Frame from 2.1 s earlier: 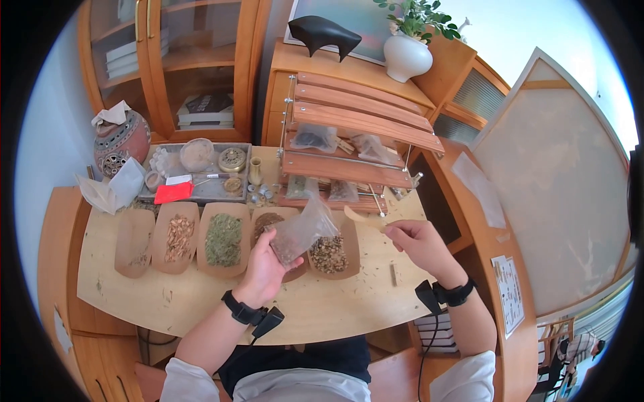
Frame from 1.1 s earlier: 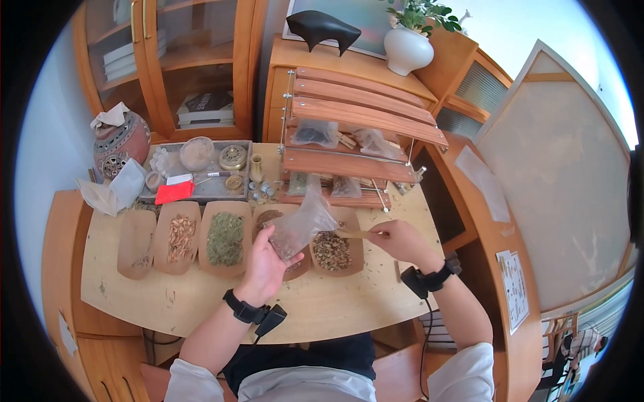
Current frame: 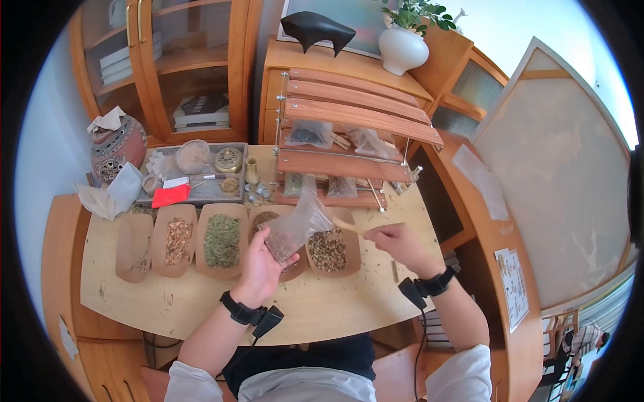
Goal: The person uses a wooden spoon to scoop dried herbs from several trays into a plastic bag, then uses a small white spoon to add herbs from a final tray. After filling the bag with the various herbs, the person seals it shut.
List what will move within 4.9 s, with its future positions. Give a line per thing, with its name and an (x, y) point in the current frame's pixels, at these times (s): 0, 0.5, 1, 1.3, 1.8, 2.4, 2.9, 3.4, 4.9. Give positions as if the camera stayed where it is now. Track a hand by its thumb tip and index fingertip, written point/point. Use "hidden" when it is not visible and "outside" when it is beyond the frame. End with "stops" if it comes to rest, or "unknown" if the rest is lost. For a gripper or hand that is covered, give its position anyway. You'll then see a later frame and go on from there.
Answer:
clear plastic bag of herbs: (297, 225) (299, 230) (298, 227) (297, 226) (298, 226) (300, 230) (294, 220) (264, 244) (244, 268)
wooden spoon: (356, 229) (349, 218) (352, 250) (338, 243) (358, 225) (350, 223) (383, 244) (364, 235) (295, 250)
left hand: (266, 226)/(283, 224) (269, 227)/(288, 225) (267, 227)/(284, 225) (267, 227)/(284, 224) (266, 226)/(284, 224) (270, 228)/(289, 226) (261, 224)/(281, 220) (233, 254)/(254, 244) (211, 282)/(230, 268)
right hand: (373, 236)/(368, 239) (370, 224)/(365, 230) (366, 251)/(371, 260) (347, 246)/(352, 251) (377, 233)/(372, 240) (372, 230)/(369, 233) (395, 255)/(392, 252) (378, 250)/(375, 240) (311, 275)/(322, 266)

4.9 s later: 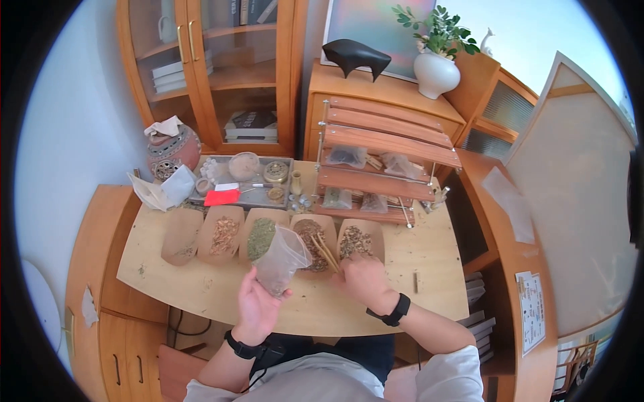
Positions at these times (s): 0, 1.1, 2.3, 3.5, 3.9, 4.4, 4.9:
clear plastic bag of herbs: (281, 260) (293, 288) (329, 267) (328, 252) (328, 248) (345, 242) (337, 229)
wooden spoon: (327, 253) (262, 251) stops
small white spoon: (404, 212) (404, 212) (389, 237) (368, 252) (376, 244) (386, 226) (378, 242)
left hand: (252, 267)/(269, 259) (262, 293)/(279, 284) (303, 271)/(317, 265) (299, 252)/(313, 248) (300, 249)/(315, 246) (317, 241)/(332, 240) (310, 225)/(326, 226)
right hand: (338, 275)/(348, 269) (366, 245)/(371, 242) (406, 241)/(406, 240) (383, 252)/(381, 257) (394, 246)/(392, 251) (410, 226)/(411, 229) (395, 243)/(397, 243)

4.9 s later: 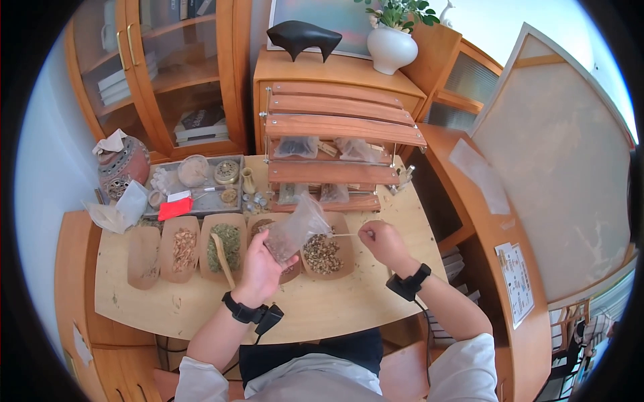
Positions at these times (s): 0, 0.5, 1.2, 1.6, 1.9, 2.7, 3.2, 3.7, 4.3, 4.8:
small white spoon: (342, 235) (330, 244) (338, 216) (341, 227) (331, 246) (345, 223) (346, 216) (332, 251) (343, 233) (331, 218)
right hand: (362, 234)/(363, 234) (350, 244)/(348, 248) (366, 218)/(366, 222) (371, 228)/(371, 228) (353, 245)/(354, 244) (371, 225)/(368, 229) (378, 222)/(379, 223) (351, 250)/(350, 254) (370, 235)/(365, 239) (363, 217)/(366, 219)

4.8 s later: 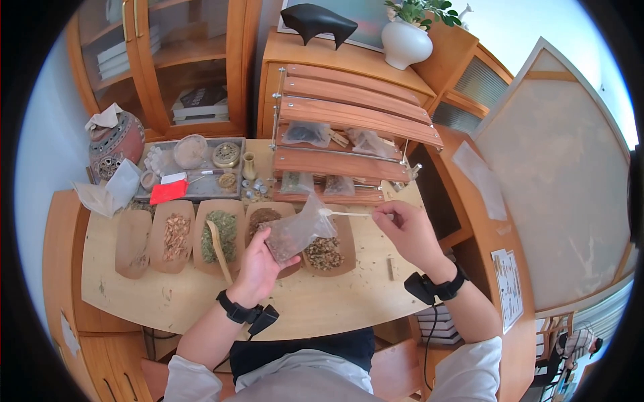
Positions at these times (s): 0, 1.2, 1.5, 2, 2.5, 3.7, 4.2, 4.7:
small white spoon: (346, 214) (343, 240) (360, 216) (356, 221) (335, 248) (350, 213) (339, 227) (343, 227)
right hand: (377, 215)/(378, 217) (364, 242)/(360, 245) (385, 218)/(381, 224) (383, 223)/(384, 224) (355, 248)/(354, 251) (375, 216)/(376, 216) (361, 228)/(361, 224) (369, 230)/(369, 228)

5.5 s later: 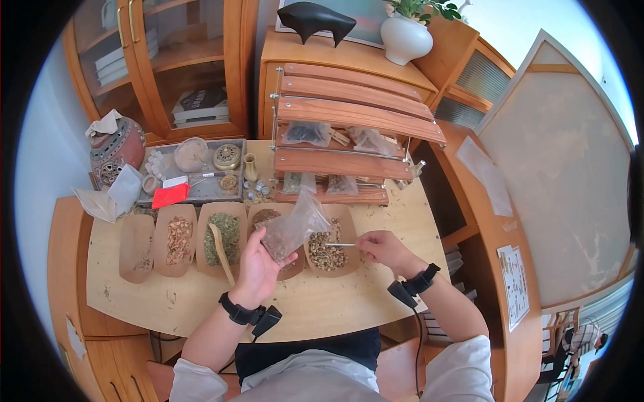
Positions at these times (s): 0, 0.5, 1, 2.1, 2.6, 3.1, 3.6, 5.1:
small white spoon: (340, 244) (361, 215) (364, 208) (360, 223) (364, 212) (343, 252) (349, 241) (341, 246)
right hand: (359, 245)/(355, 248) (387, 218)/(382, 220) (391, 214)/(391, 215) (384, 226)/(381, 230) (391, 218)/(391, 218) (360, 251)/(359, 254) (373, 243)/(368, 246) (362, 246)/(358, 250)

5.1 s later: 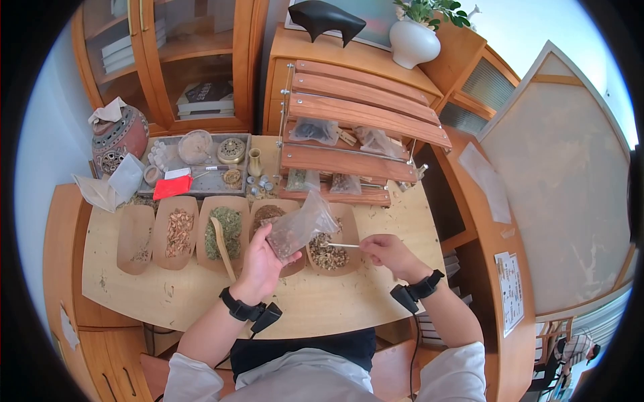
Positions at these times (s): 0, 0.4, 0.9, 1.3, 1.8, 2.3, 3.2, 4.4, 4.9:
clear plastic bag of herbs: (301, 226) (302, 227) (298, 222) (295, 216) (283, 205) (289, 210) stops
small white spoon: (343, 245) (363, 213) (371, 203) (350, 224) (337, 220) (334, 224) (332, 236) (332, 236) (333, 224)
left hand: (268, 223)/(286, 220) (269, 223)/(288, 220) (265, 225)/(283, 222) (262, 220)/(281, 214) (252, 212)/(271, 204) (258, 215)/(276, 210) stops
right hand: (363, 246)/(360, 250) (388, 216)/(385, 222) (399, 205)/(398, 204) (363, 214)/(361, 213) (347, 211)/(346, 208) (350, 221)/(345, 216) (345, 233)/(343, 231) (346, 230)/(343, 227) (350, 226)/(346, 224)

